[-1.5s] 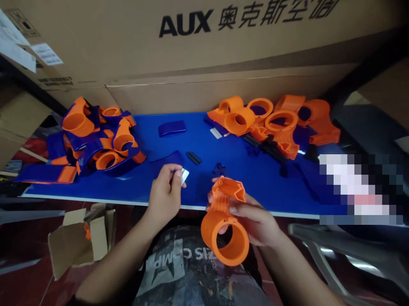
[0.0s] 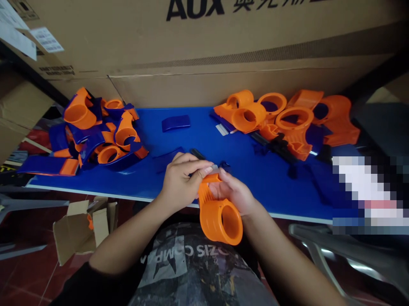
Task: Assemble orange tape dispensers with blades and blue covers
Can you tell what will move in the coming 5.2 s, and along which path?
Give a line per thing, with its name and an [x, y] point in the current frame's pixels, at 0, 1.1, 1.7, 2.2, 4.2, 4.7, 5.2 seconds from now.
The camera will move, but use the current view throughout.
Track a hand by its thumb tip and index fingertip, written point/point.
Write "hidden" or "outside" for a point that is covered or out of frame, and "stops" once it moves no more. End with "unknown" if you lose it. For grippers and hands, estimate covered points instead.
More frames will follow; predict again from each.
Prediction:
orange tape dispenser body: [218, 209] [219, 212] [223, 211] [222, 211] hidden [220, 214] [224, 220]
black plastic strip: [197, 154] hidden [194, 164] [198, 170] hidden [204, 171] [204, 179]
small blue side cap: [224, 166] [224, 166] [224, 166] [224, 166] [224, 166] [224, 166] [212, 169]
left hand: [209, 165]/[214, 165] [206, 163]/[205, 166] [200, 166]/[200, 156] [207, 173]/[208, 163] [211, 174]/[215, 175] [215, 173]/[213, 155] [224, 170]/[226, 163]
right hand: [217, 165]/[199, 181] [211, 165]/[202, 173] [215, 166]/[203, 166] [214, 166]/[204, 165] unknown

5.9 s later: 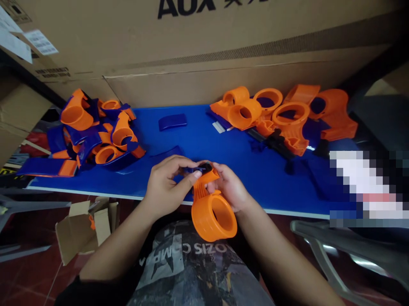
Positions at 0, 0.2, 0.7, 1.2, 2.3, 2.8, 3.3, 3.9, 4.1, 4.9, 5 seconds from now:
small blue side cap: [189, 172] [198, 169] [202, 171] [212, 165] [213, 168] [209, 168] [208, 167] [209, 169] [209, 169] stops
left hand: [198, 174]/[198, 168] [199, 175]/[196, 171] [207, 178]/[198, 169] [214, 174]/[209, 170] [213, 165]/[208, 160] [211, 165]/[205, 163] [210, 166]/[203, 167] [208, 163]/[208, 165] [208, 164]/[210, 166] [209, 172]/[212, 163] [211, 173]/[212, 166]
right hand: [210, 161]/[198, 164] [211, 160]/[199, 166] [211, 162]/[198, 166] [211, 162]/[206, 177] [220, 153]/[192, 166] unknown

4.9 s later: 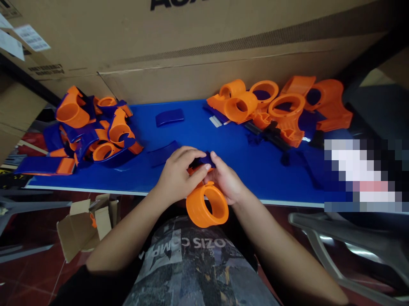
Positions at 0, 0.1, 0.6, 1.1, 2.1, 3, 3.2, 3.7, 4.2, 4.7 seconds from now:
orange tape dispenser body: [206, 201] [207, 201] [206, 200] [206, 200] [217, 204] [215, 203] [215, 203] [208, 204] [201, 196] [196, 191]
black plastic strip: hidden hidden hidden hidden [193, 167] [195, 168] [194, 167] [197, 166] [200, 160] hidden
small blue side cap: [204, 160] [204, 159] [204, 160] [205, 161] [209, 163] [205, 165] [204, 165] [204, 166] [208, 163] [218, 168]
curved blue cover: [164, 153] [164, 153] [164, 153] [164, 153] [164, 153] [164, 153] [164, 153] [164, 153] [170, 152] [162, 181]
left hand: [207, 165]/[209, 156] [208, 166]/[209, 159] [207, 167]/[206, 161] [209, 169]/[208, 156] [199, 171]/[204, 159] [207, 171]/[209, 163] [207, 173]/[209, 158] [206, 172]/[209, 156] [172, 161]/[171, 145] [173, 189]/[155, 157]
right hand: [210, 147]/[199, 167] [210, 147]/[200, 167] [209, 149]/[200, 163] [207, 150]/[193, 159] [208, 152]/[191, 150] unknown

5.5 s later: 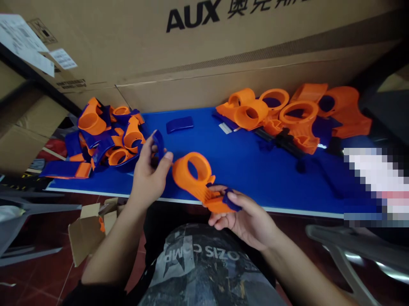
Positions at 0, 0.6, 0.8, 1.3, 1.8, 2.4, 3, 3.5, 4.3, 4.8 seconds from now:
orange tape dispenser body: [199, 181] [209, 154] [208, 153] [217, 151] [216, 157] [211, 157] [215, 157] [219, 192] [220, 188] [207, 174]
small blue side cap: [231, 201] [218, 178] [214, 181] [213, 182] [208, 185] [205, 189] [208, 189] hidden hidden hidden
curved blue cover: [157, 149] [183, 169] [183, 169] [198, 167] [181, 160] [185, 156] [188, 158] [211, 166] [208, 161] [190, 159]
left hand: [173, 154]/[164, 140] [183, 154]/[175, 151] [186, 156]/[185, 161] [199, 174]/[193, 162] [180, 169]/[166, 152] [188, 170]/[173, 148] [203, 175]/[174, 146] [206, 186]/[204, 187] [208, 184]/[203, 182] [205, 169]/[198, 176]
right hand: [223, 191]/[210, 187] [215, 171]/[210, 163] [209, 176]/[207, 164] [208, 178]/[209, 165] [202, 184]/[208, 165] [197, 189]/[207, 170] [201, 187]/[207, 170] [229, 185]/[214, 179] [227, 175]/[211, 172] [214, 154]/[208, 156]

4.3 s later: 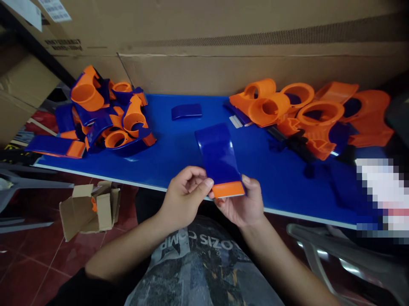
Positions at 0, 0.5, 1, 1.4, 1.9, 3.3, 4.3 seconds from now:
orange tape dispenser body: [227, 185] [213, 168] [200, 160] [198, 161] [198, 163] [199, 159] [205, 160]
curved blue cover: [218, 155] [197, 150] [194, 145] [190, 146] [190, 149] [196, 143] [198, 144]
left hand: [215, 179]/[209, 176] [214, 163]/[204, 169] [214, 157]/[205, 164] [208, 158]/[200, 165] [207, 161]/[197, 166] [208, 160]/[199, 162] [201, 152]/[196, 160]
right hand: [236, 172]/[217, 166] [224, 148]/[215, 148] [207, 145]/[212, 153] [204, 146]/[209, 153] [204, 149]/[208, 152] [205, 146]/[211, 154] [207, 149]/[210, 153]

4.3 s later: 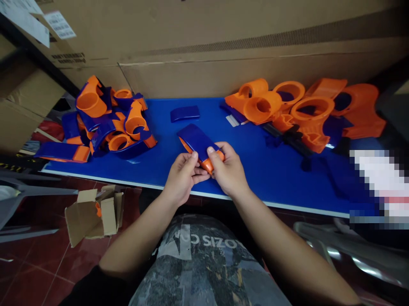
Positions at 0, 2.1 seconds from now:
orange tape dispenser body: [204, 157] [142, 124]
curved blue cover: [197, 142] [124, 129]
left hand: [200, 149]/[196, 158] [143, 148]/[130, 142]
right hand: [206, 146]/[209, 150] [210, 169]/[215, 151]

